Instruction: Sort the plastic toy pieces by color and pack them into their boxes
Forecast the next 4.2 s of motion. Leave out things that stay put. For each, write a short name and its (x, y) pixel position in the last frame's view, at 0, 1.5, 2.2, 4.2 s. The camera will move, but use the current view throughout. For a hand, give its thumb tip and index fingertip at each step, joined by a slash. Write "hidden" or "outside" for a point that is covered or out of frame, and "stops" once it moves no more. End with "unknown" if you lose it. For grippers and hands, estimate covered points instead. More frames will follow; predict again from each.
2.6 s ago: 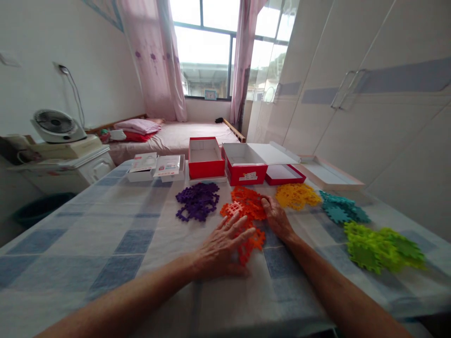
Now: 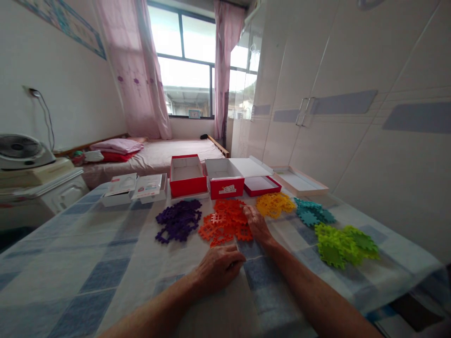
right hand: (246, 207)/(240, 209) (244, 210)/(240, 210) (243, 212)/(240, 210) (264, 205)/(271, 197)

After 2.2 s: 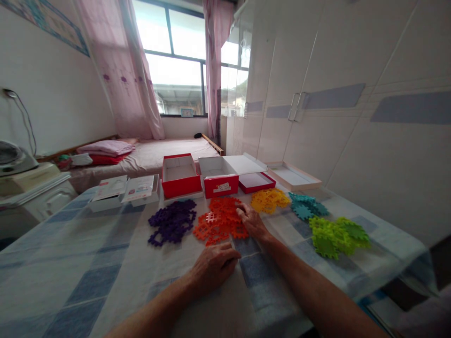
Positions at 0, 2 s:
right hand: (238, 209)/(235, 207) (259, 202)/(266, 193)

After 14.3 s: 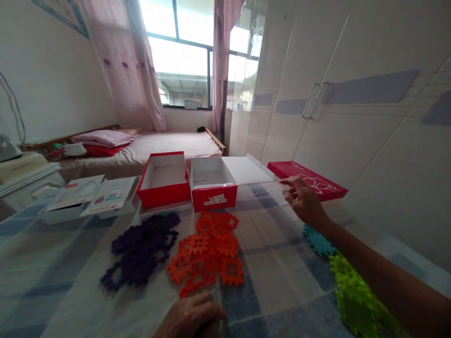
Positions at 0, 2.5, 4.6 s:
teal plastic toy pieces: (319, 241) (321, 234) (311, 230)
right hand: (286, 191)/(281, 182) (307, 220)/(319, 213) (305, 239)/(302, 221)

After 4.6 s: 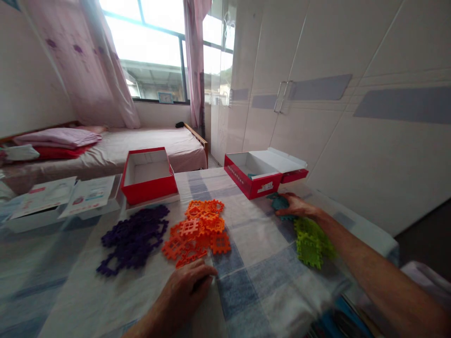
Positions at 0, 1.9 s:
teal plastic toy pieces: (282, 205) (246, 173)
right hand: (277, 212)/(275, 199) (283, 207)/(283, 203)

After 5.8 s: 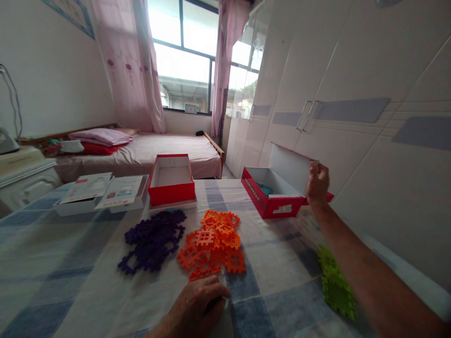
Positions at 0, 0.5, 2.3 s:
right hand: (309, 164)/(308, 165) (273, 190)/(273, 183) unknown

